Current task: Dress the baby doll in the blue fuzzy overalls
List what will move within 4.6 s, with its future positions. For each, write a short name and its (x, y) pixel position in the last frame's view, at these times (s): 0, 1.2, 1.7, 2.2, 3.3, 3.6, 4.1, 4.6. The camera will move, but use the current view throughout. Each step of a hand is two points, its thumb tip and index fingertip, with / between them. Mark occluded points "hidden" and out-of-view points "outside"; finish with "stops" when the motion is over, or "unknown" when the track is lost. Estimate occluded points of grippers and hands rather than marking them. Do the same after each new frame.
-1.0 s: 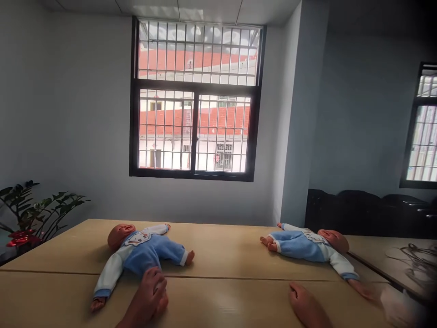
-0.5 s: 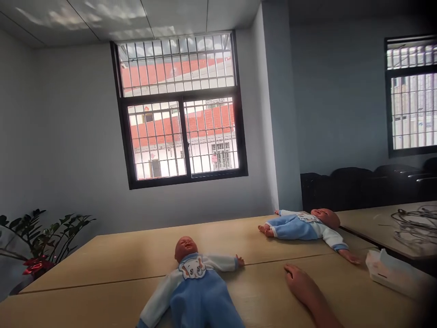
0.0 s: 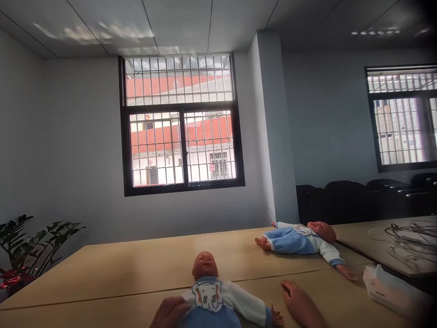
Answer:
baby doll in white top: (209, 302) (205, 308) (208, 310) (216, 299) (217, 303) (224, 306) (226, 310) (219, 313)
blue fuzzy overalls: (210, 314) outside outside outside outside outside outside outside
left hand: (188, 317)/(190, 301) (186, 310)/(195, 285) (187, 316)/(198, 297) (188, 316)/(191, 300) outside (216, 295)/(220, 301) (233, 294)/(235, 296) (221, 284)/(217, 287)
right hand: (286, 289)/(279, 282) (191, 294)/(185, 294) (198, 297)/(192, 299) (209, 267)/(208, 269) (209, 268)/(206, 271) (241, 291)/(230, 279) (252, 296)/(252, 300) outside

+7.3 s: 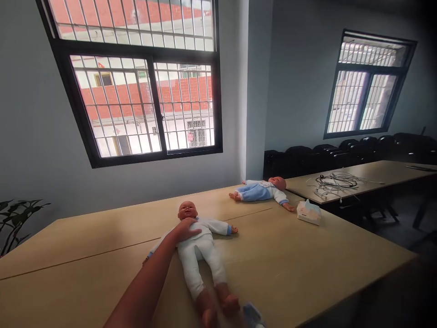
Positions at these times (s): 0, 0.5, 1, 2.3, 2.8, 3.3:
blue fuzzy overalls: hidden hidden (214, 187) (208, 287) (203, 289) (211, 278)
left hand: (202, 229)/(200, 222) (226, 286)/(219, 248) (177, 216)/(179, 204) (187, 243)/(188, 248) (192, 246)/(191, 253) (194, 255)/(194, 261)

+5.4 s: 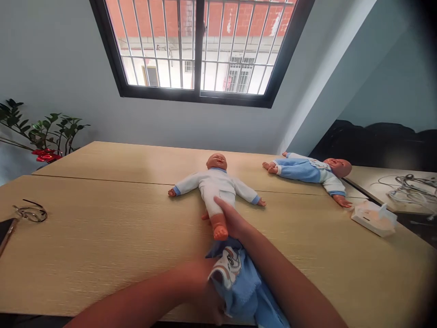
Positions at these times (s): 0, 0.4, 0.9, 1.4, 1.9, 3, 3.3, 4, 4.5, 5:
baby doll in white top: (217, 190) (219, 192) (218, 192) (220, 191) (219, 188) (226, 191) (228, 192) (229, 197) (228, 198) (224, 204)
blue fuzzy overalls: (244, 287) (243, 274) (227, 256) (221, 253) (215, 247) (224, 212) (225, 206) (227, 211) (224, 212) (216, 231)
left hand: (228, 322)/(245, 308) (211, 282)/(222, 265) (194, 246)/(199, 236) (188, 219)/(181, 213) (195, 220)/(185, 220) (195, 222)/(192, 206) (195, 225)/(190, 212) (191, 250)/(194, 254) (195, 255)/(197, 249) (187, 284)/(191, 284)
right hand: (213, 196)/(205, 204) (207, 216)/(209, 205) (209, 211)/(209, 204) (205, 211)/(208, 203) (211, 208)/(209, 210) unknown

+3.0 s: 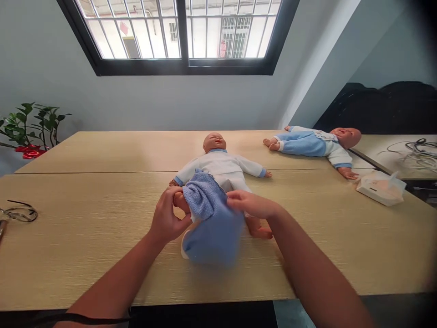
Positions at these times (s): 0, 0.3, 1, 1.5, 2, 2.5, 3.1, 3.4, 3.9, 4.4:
baby doll in white top: (222, 173) (224, 175) (226, 181) (226, 181) (222, 187) (224, 181) stops
blue fuzzy overalls: (223, 195) (224, 189) (225, 195) (223, 195) (216, 216) (222, 225) (221, 219) (218, 217) (219, 213) (219, 211)
left hand: (191, 209)/(186, 193) (191, 212)/(183, 200) (190, 237)/(192, 241) (195, 240)/(196, 235) (188, 269)/(192, 269) (219, 202)/(216, 193) (227, 193)/(228, 185) (217, 196)/(223, 186) (220, 204)/(225, 189) unknown

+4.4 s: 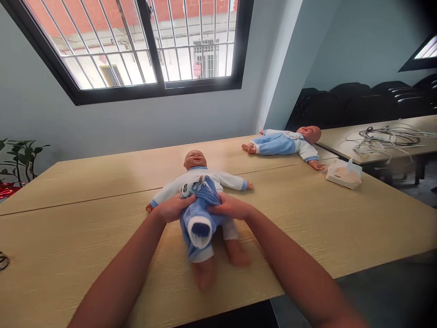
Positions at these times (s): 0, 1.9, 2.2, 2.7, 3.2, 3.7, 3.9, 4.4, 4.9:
baby doll in white top: (201, 187) (195, 195) (196, 189) (198, 188) (199, 190) (201, 191) (201, 192) (204, 195) (208, 198)
blue fuzzy overalls: (201, 219) (228, 255) (218, 255) (215, 238) (221, 237) (216, 228) (215, 225) (212, 213) (215, 219)
right hand: (206, 211)/(201, 205) (221, 206)/(211, 193) (210, 213)/(216, 185) (208, 211)/(217, 187) (213, 205)/(219, 187) (210, 209)/(209, 193) (234, 193)/(212, 192) (229, 182)/(227, 184) (242, 216)/(238, 208)

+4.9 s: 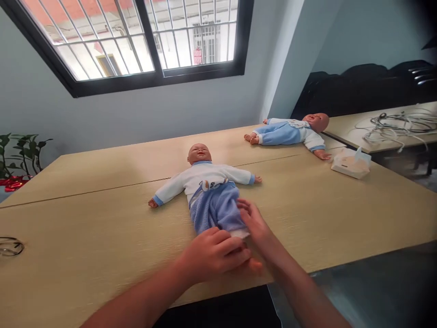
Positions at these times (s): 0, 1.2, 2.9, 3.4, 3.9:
baby doll in white top: (207, 187) (206, 188) (200, 197) (199, 202) (196, 207)
blue fuzzy overalls: (215, 208) (217, 208) (202, 211) (198, 217) (193, 224)
left hand: (240, 253)/(250, 250) (198, 230)/(200, 223) (174, 234)/(170, 219) (219, 280)/(215, 260) (184, 290)/(197, 294)
right hand: (241, 204)/(238, 197) (238, 246)/(241, 243) (243, 251)/(238, 243) unknown

